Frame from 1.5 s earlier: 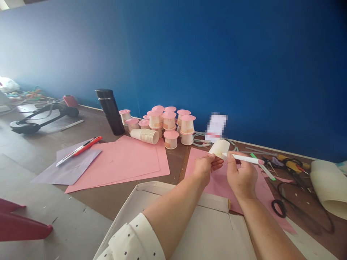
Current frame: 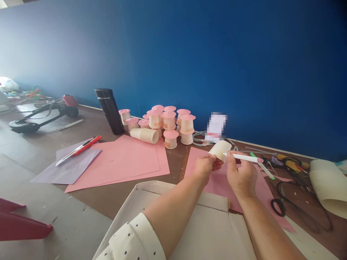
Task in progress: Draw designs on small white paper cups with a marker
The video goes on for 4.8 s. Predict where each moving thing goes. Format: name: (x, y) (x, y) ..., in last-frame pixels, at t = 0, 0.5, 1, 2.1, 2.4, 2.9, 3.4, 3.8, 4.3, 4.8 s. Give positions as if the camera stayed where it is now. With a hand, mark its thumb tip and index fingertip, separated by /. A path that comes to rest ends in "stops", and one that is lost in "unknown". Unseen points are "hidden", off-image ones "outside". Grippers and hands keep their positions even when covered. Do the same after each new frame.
white marker with pink end: (243, 157) (244, 157) (243, 157) (239, 157) (251, 159) (243, 157) (241, 156) (239, 156) (248, 158) (245, 157)
right hand: (230, 155)/(229, 153) (230, 155)/(229, 154) (229, 155)/(229, 154) (228, 155)/(228, 153) (237, 154)/(236, 152) (229, 155)/(229, 153) (227, 156)/(227, 154) (227, 156)/(226, 155) (233, 155)/(232, 153) (232, 155)/(230, 154)

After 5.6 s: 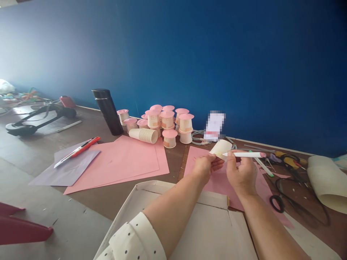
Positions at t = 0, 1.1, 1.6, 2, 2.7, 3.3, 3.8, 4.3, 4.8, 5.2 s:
small white paper cup: (221, 149) (220, 149) (220, 149) (220, 148) (220, 149) (220, 148) (219, 148) (219, 147) (228, 144) (234, 152)
white marker with pink end: (245, 155) (238, 154) (241, 155) (246, 155) (244, 154) (240, 153) (238, 153) (253, 156) (249, 156) (252, 157)
left hand: (215, 155)/(219, 155) (219, 156)/(221, 157) (218, 155)/(220, 157) (217, 154)/(219, 155) (216, 154)/(220, 156) (214, 154)/(218, 155) (214, 155)/(217, 155) (212, 153)/(215, 153) (221, 151)/(223, 154) (227, 157)/(230, 160)
right hand: (229, 153)/(229, 152) (226, 153)/(225, 153) (229, 153)/(229, 151) (231, 152)/(231, 151) (230, 153)/(230, 152) (227, 154)/(227, 153) (225, 154)/(226, 153) (239, 150)/(238, 148) (241, 150)/(242, 146) (240, 150)/(242, 144)

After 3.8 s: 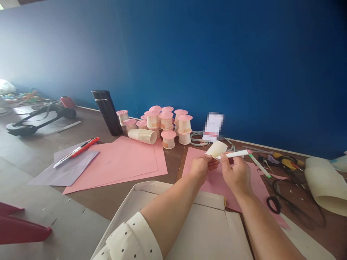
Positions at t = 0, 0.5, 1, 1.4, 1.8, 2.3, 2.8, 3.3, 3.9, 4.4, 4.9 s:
small white paper cup: (216, 149) (216, 148) (225, 146) (231, 153) (234, 155) (227, 155) (221, 148) (214, 145) stops
white marker with pink end: (235, 155) (249, 158) (246, 157) (248, 158) (250, 161) (242, 160) (249, 161) (233, 161) (240, 158) (237, 156) (238, 159)
left hand: (211, 156)/(215, 156) (210, 154)/(213, 154) (218, 152)/(220, 155) (224, 158)/(227, 161) (232, 170)/(232, 167) (233, 167)/(234, 165) (221, 158)/(220, 159) (217, 155)/(217, 153) (216, 154)/(216, 155) (219, 156)/(218, 155) (217, 153)/(219, 152)
right hand: (222, 155)/(223, 154) (236, 152)/(235, 149) (238, 151)/(240, 147) (237, 151)/(239, 146) (240, 152)/(243, 149) (231, 151)/(237, 151) (241, 152)/(247, 150) (226, 156)/(225, 150) (237, 151)/(234, 155) (234, 153)/(234, 151) (229, 153)/(229, 149)

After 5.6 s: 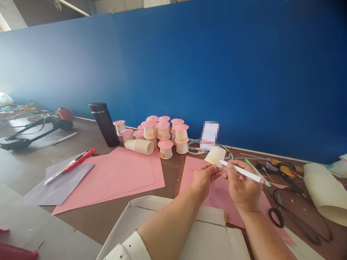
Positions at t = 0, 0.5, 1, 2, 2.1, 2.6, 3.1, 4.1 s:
left hand: (218, 165)/(219, 166) (221, 165)/(222, 166) (222, 166)/(222, 168) (222, 166)/(222, 167) (222, 166)/(222, 168) (221, 168)/(221, 168) (222, 170)/(223, 172) (223, 172)/(224, 174)

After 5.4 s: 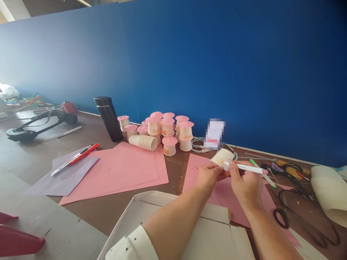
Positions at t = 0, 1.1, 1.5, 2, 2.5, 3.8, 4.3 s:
white marker with pink end: (246, 168) (245, 167) (244, 167) (239, 166) stops
left hand: (226, 167)/(225, 169) (226, 165)/(224, 167) (225, 165)/(225, 166) (225, 166)/(225, 168) (225, 166)/(224, 170) (222, 170)/(225, 177) (222, 170)/(224, 178)
right hand: (231, 162)/(234, 164) (233, 163)/(233, 160) (230, 163)/(230, 162) (226, 163)/(225, 163) stops

